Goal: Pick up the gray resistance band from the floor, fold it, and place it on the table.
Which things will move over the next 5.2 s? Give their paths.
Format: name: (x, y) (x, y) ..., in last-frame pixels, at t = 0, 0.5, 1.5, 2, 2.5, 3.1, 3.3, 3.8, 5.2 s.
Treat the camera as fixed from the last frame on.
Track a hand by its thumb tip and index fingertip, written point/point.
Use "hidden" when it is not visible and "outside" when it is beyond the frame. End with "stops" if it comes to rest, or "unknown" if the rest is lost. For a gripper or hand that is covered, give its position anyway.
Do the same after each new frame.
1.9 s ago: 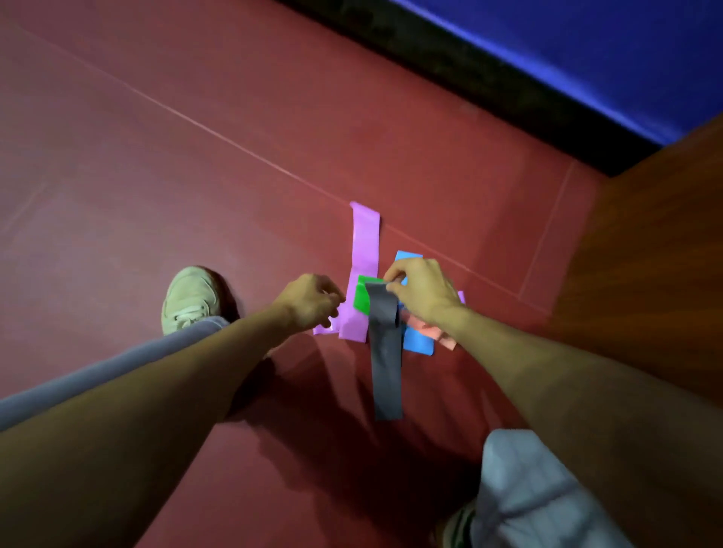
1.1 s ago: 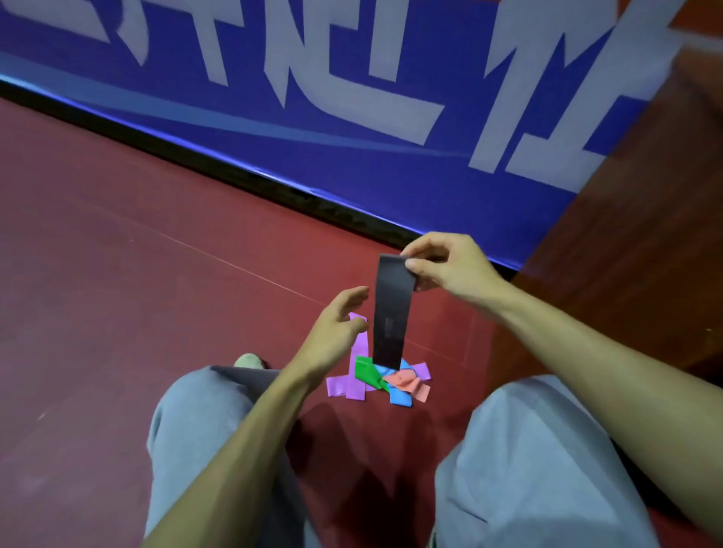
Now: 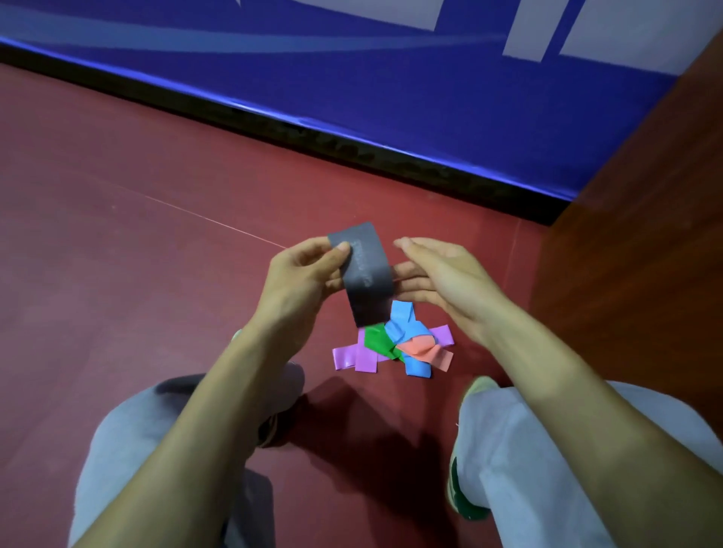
gray resistance band: (366, 271) (381, 303) (366, 290) (353, 259) (336, 253) (338, 247) (340, 254) (358, 293) hidden
left hand: (350, 247)/(354, 255) (351, 267)/(357, 267) (374, 271)/(357, 268) (323, 221)/(326, 219) (295, 207)/(302, 209) (300, 204)/(309, 208) (306, 207)/(312, 210) (359, 249)/(355, 264) unknown
right hand: (397, 246)/(387, 247) (385, 265)/(373, 248) (378, 262)/(375, 245) (380, 228)/(366, 280) (368, 290)/(365, 283) (367, 295)/(373, 282) (369, 298)/(374, 287) (372, 249)/(368, 248) unknown

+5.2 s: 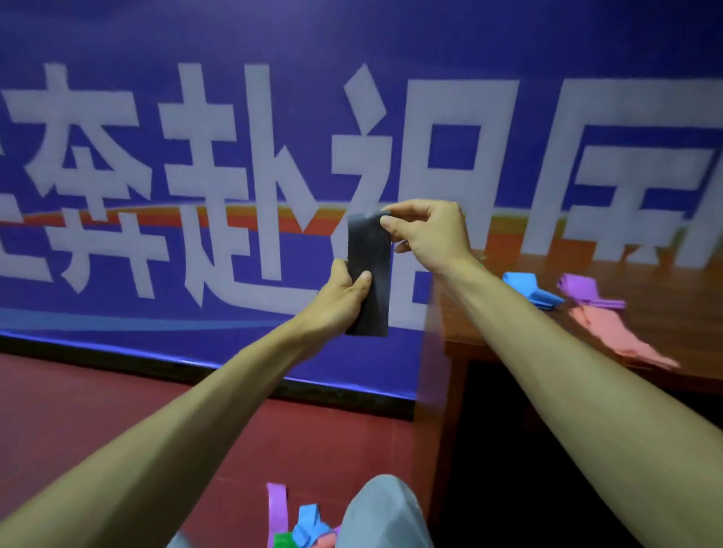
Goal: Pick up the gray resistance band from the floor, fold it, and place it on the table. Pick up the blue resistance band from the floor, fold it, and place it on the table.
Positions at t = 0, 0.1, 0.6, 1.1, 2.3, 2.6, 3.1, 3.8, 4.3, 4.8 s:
gray resistance band: (369, 272) (406, 268) (538, 290) (516, 316) (510, 319) (510, 319) hidden hidden hidden hidden
blue resistance band: (310, 528) (310, 528) (310, 528) (310, 528) (310, 528) (310, 528) (310, 528) (303, 528) (304, 513) (274, 445)
left hand: (366, 266)/(366, 268) (401, 261)/(399, 262) (532, 291)/(528, 297) (512, 313)/(495, 319) (429, 296)/(432, 297) (312, 337)/(316, 338) (246, 446)/(250, 445) (251, 547)/(258, 547) (251, 509)/(259, 512) (259, 447)/(266, 441)
right hand: (385, 221)/(382, 213) (422, 216)/(422, 208) (549, 244)/(546, 240) (515, 289)/(515, 290) (472, 266)/(463, 270) (353, 323)/(353, 324) (285, 428)/(295, 431) (292, 539)/(302, 534) (300, 497)/(295, 497) (289, 437)/(282, 435)

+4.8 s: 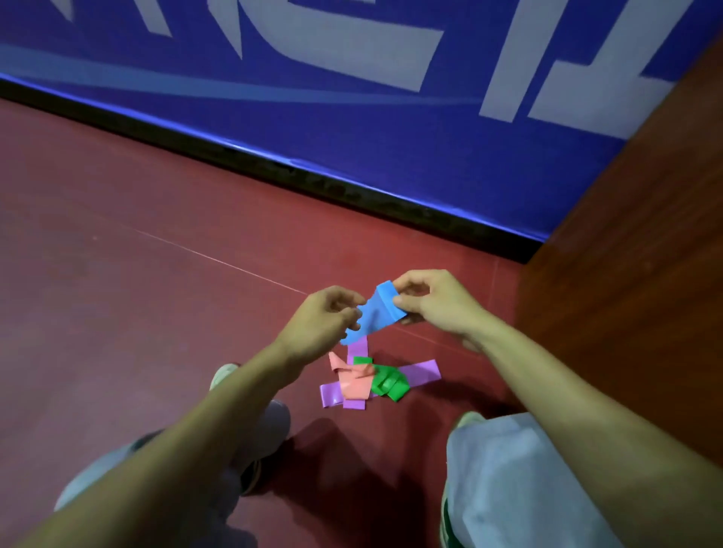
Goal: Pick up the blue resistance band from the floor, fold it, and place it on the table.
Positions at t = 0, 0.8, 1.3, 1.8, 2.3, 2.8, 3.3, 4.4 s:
blue resistance band: (375, 312) (391, 289) (371, 296) (364, 282) (352, 293) (362, 290) (379, 280) (322, 257)
left hand: (352, 313)/(364, 306) (376, 269)/(377, 273) (367, 261)/(368, 266) (348, 260)/(351, 264) (342, 254)/(346, 262) (348, 255)/(347, 262) (370, 254)/(375, 256) (271, 207)/(278, 201)
right hand: (399, 303)/(387, 298) (398, 271)/(390, 258) (386, 265)/(383, 255) (370, 263)/(363, 260) (364, 269)/(365, 245) (370, 264)/(377, 261) (377, 252)/(386, 238) (360, 304)/(356, 298)

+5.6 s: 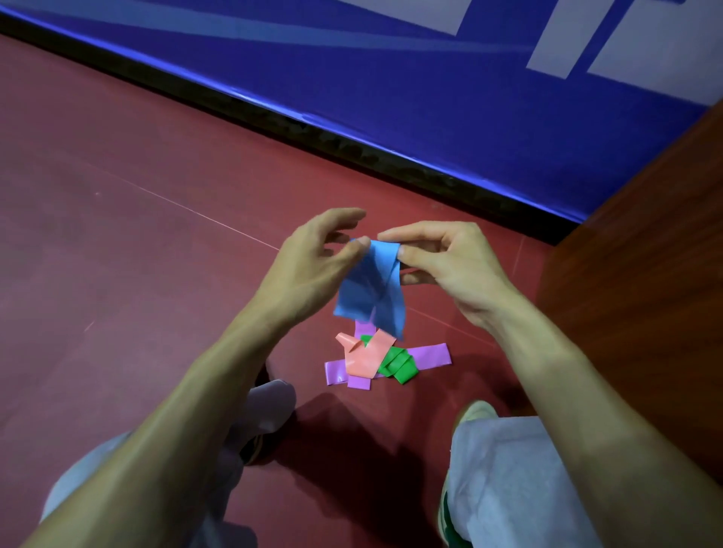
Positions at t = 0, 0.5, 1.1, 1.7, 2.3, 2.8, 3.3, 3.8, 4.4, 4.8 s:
blue resistance band: (373, 282) (364, 254) (352, 239) (346, 244) (366, 286) (441, 264) hidden hidden hidden hidden
left hand: (364, 238)/(370, 213) (361, 237)/(365, 234) (318, 186)/(324, 182) (314, 184)/(322, 190) (361, 238)/(365, 241) (443, 225)/(437, 220) unknown
right hand: (400, 254)/(380, 237) (409, 268)/(379, 237) (375, 293)/(376, 286) (372, 289)/(390, 303) (379, 247)/(377, 242) (468, 133)/(486, 127) unknown

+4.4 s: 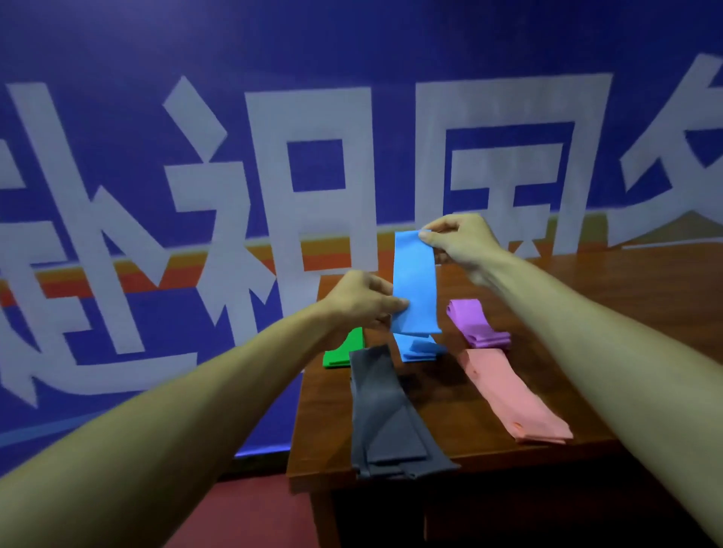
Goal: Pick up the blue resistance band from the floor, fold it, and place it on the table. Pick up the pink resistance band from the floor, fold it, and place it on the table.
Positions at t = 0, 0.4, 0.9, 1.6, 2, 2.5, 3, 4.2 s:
blue resistance band: (415, 282) (415, 314) (412, 328) (405, 324) (405, 324) hidden hidden hidden
left hand: (408, 304)/(405, 308) (411, 328)/(400, 329) (416, 339)/(388, 333) (251, 296)/(246, 303) (7, 460)/(8, 463) outside outside outside
right hand: (420, 234)/(420, 235) (409, 287)/(410, 287) (409, 310)/(410, 309) (297, 296)/(295, 295) (106, 451)/(117, 441) outside outside outside

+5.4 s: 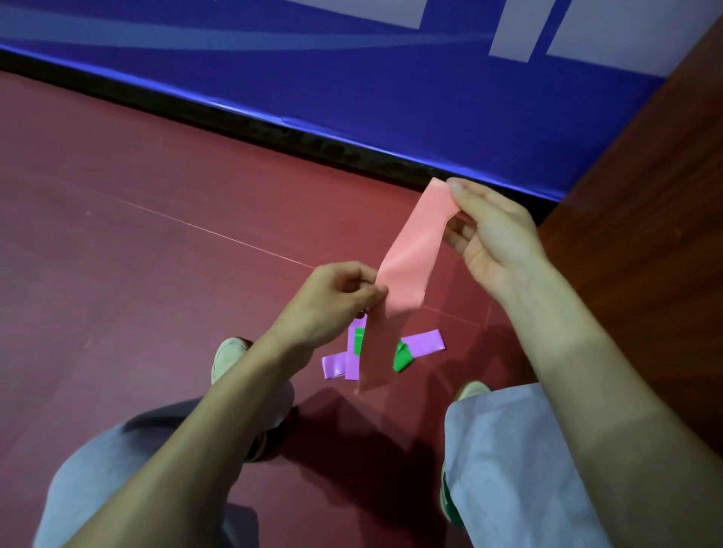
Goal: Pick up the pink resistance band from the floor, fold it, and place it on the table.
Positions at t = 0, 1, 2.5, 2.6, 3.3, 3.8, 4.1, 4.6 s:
pink resistance band: (403, 280) (341, 256) (295, 250) (295, 251) (293, 241) (328, 273) (444, 354) hidden
left hand: (381, 288)/(388, 295) (328, 245)/(311, 228) (267, 198)/(274, 197) (264, 199)/(273, 194) (239, 187)/(251, 198) (327, 217)/(334, 229) (479, 103)/(486, 172) unknown
right hand: (448, 187)/(445, 181) (350, 259)/(348, 237) (312, 283)/(322, 283) (317, 290)/(314, 282) (326, 287)/(352, 287) (366, 244)/(359, 211) (507, 145)/(511, 147) unknown

